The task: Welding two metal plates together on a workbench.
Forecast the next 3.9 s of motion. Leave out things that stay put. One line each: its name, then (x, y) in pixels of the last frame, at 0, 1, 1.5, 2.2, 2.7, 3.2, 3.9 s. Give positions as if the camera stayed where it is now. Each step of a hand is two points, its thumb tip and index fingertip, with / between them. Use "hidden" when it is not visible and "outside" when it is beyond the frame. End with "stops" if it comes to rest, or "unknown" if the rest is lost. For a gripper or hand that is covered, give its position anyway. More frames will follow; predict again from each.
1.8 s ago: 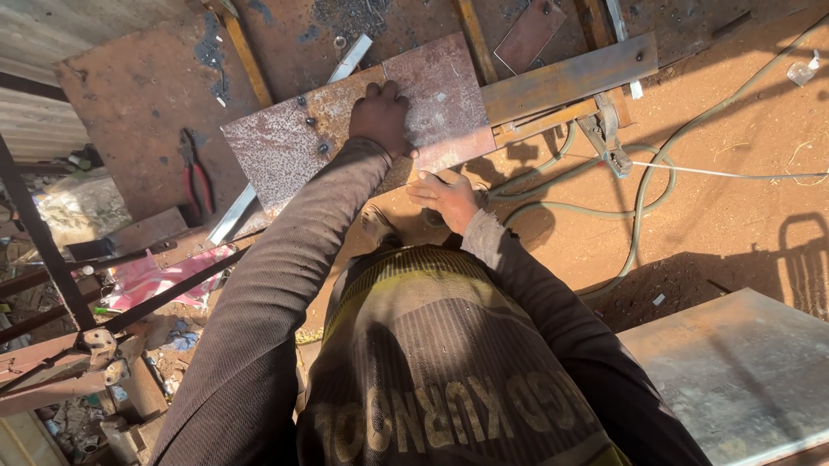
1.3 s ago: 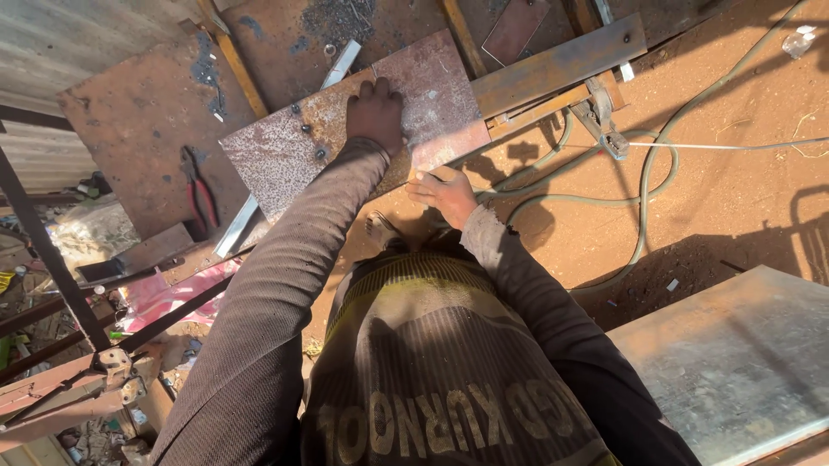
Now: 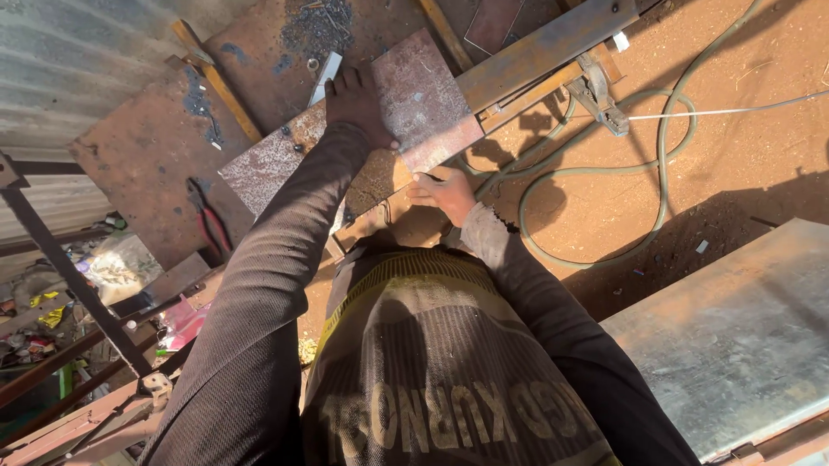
welding electrode holder with rod: (598, 98) (598, 98) (598, 98) (589, 85) (689, 149) (671, 108) (660, 78)
left hand: (394, 147)/(358, 59) (379, 133)/(349, 54) (381, 127)/(349, 47) (365, 132)/(337, 57) (374, 129)/(342, 49) (378, 137)/(342, 57) (372, 136)/(339, 60)
right hand: (419, 177)/(416, 176) (448, 175)/(445, 166) (550, 92)/(548, 89) (577, 78)/(569, 85) (691, 141)/(720, 153) (621, 119)/(693, 92) (619, 101)/(708, 58)

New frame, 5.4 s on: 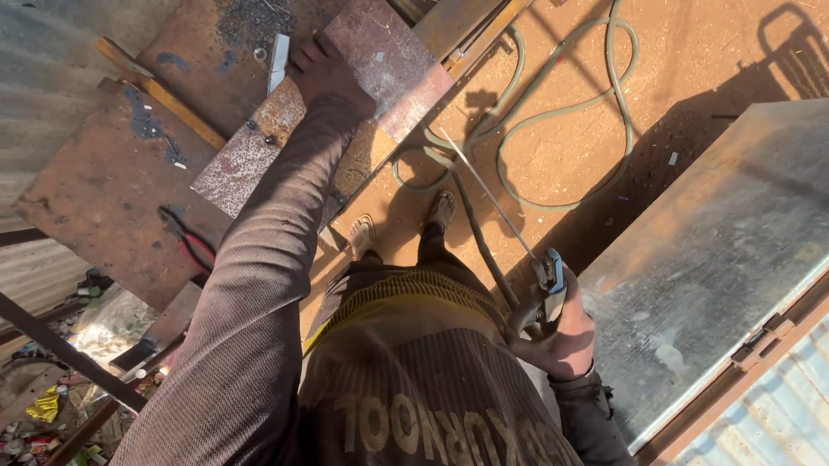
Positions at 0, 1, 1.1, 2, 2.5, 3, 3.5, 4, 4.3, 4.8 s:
welding electrode holder with rod: (545, 291) (499, 290) (499, 290) (502, 286) (503, 285) (502, 285) (516, 286) (512, 283) (515, 281) (503, 268)
left hand: (358, 102)/(310, 28) (368, 98)/(318, 27) (367, 98)/(318, 27) (373, 97)/(320, 26) (370, 96)/(319, 24) (380, 99)/(321, 26) (373, 89)/(321, 21) (373, 93)/(322, 22) (373, 101)/(319, 27) (333, 62)/(328, 59)
right hand: (503, 322)/(556, 266) (471, 331)/(521, 266) (469, 332)/(520, 266) (470, 329)/(524, 262) (472, 330)/(524, 263) (470, 328)/(524, 262) (483, 324)/(538, 262) (478, 325)/(531, 260) (477, 327)/(533, 258) (471, 318)/(523, 240)

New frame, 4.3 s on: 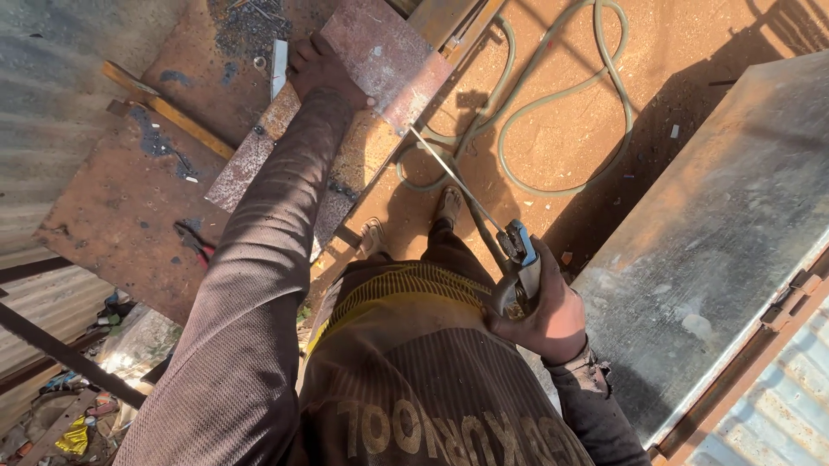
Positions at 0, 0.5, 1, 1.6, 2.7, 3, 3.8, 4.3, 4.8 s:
welding electrode holder with rod: (521, 263) (507, 249) (537, 242) (520, 247) (500, 242) stops
left hand: (362, 99)/(302, 31) (320, 64)/(314, 62) (375, 116)/(296, 51) (364, 108)/(304, 48) (346, 82)/(311, 52) (346, 83)/(312, 53) (346, 83)/(314, 53) (346, 82)/(315, 56) (341, 69)/(318, 46)
right hand: (487, 312)/(538, 237) (480, 304)/(525, 220) (491, 288)/(550, 221) (489, 298)/(535, 222) (480, 297)/(516, 214) (481, 298)/(516, 213) (480, 295)/(519, 209) stops

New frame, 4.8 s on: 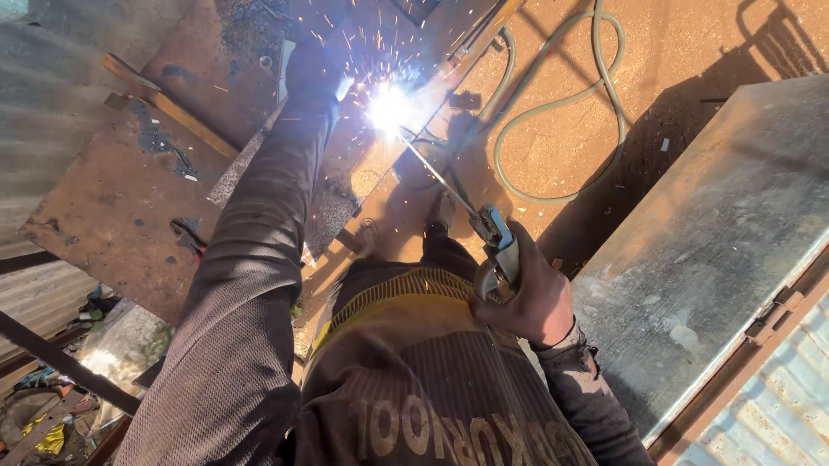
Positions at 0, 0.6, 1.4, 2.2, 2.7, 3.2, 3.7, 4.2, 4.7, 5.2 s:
welding electrode holder with rod: (499, 249) (520, 251) (505, 235) (493, 229) (489, 229) (488, 228) (489, 228) (502, 222) (497, 219) (496, 215)
left hand: (345, 64)/(324, 40) (343, 74)/(320, 52) (304, 88)/(294, 95) (319, 85)/(315, 90) (320, 87)/(316, 91) (321, 82)/(318, 88) (323, 83)/(320, 84) (317, 80)/(315, 85) (321, 85)/(317, 90) (323, 93)/(316, 98)
right hand: (476, 295)/(519, 215) (489, 303)/(537, 226) (488, 296)/(516, 204) (478, 290)/(504, 197) (475, 292)/(502, 199) (472, 288)/(500, 195) (470, 288)/(502, 196) (476, 280)/(513, 191) (471, 277)/(508, 189) (473, 277)/(505, 185)

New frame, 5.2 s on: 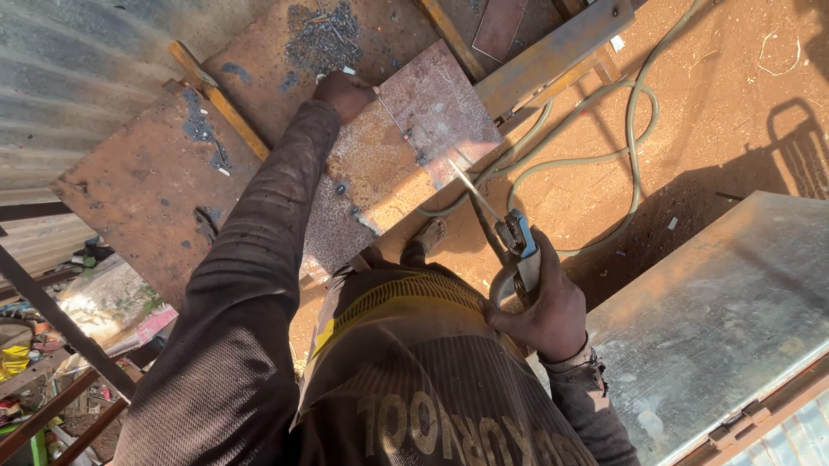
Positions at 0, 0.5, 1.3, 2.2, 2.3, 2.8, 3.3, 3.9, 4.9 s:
welding electrode holder with rod: (521, 252) (590, 249) (594, 231) (565, 243) (566, 243) (582, 232) (576, 234) (580, 233) (548, 249)
left hand: (378, 94)/(369, 96) (395, 177)/(380, 155) (405, 190)/(344, 192) (415, 189)/(368, 183) (414, 190)/(371, 180) (397, 178)/(391, 178) (393, 178)/(384, 170) (410, 191)/(358, 179) (408, 188)/(359, 181)
right hand: (485, 303)/(536, 228) (528, 291)/(600, 237) (575, 295)/(596, 219) (552, 305)/(563, 230) (551, 305)/(562, 225) (560, 294)/(584, 227) (555, 296)/(578, 217) (559, 295)/(582, 224) (540, 313)/(550, 227)

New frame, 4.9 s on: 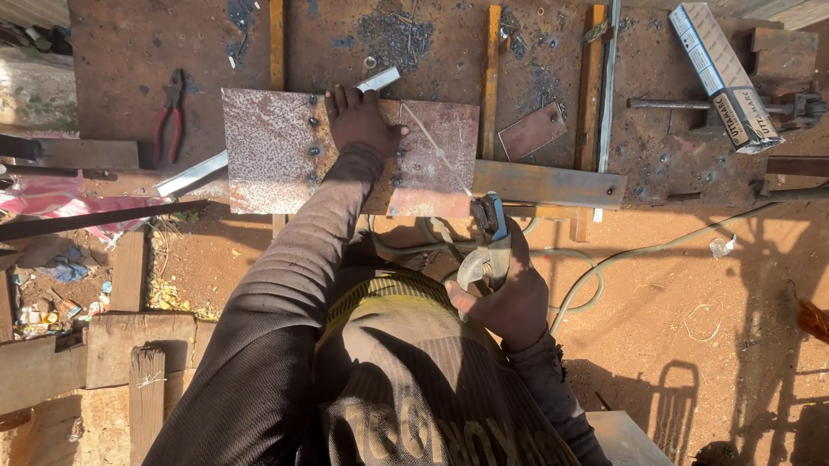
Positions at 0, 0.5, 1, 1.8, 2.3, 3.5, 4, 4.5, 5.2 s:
left hand: (404, 128)/(366, 92) (406, 128)/(366, 93) (406, 127)/(367, 93) (407, 130)/(369, 94) (403, 126)/(369, 95) (409, 127)/(369, 88) (408, 125)/(371, 91) (400, 128)/(373, 94) (403, 180)/(370, 135)

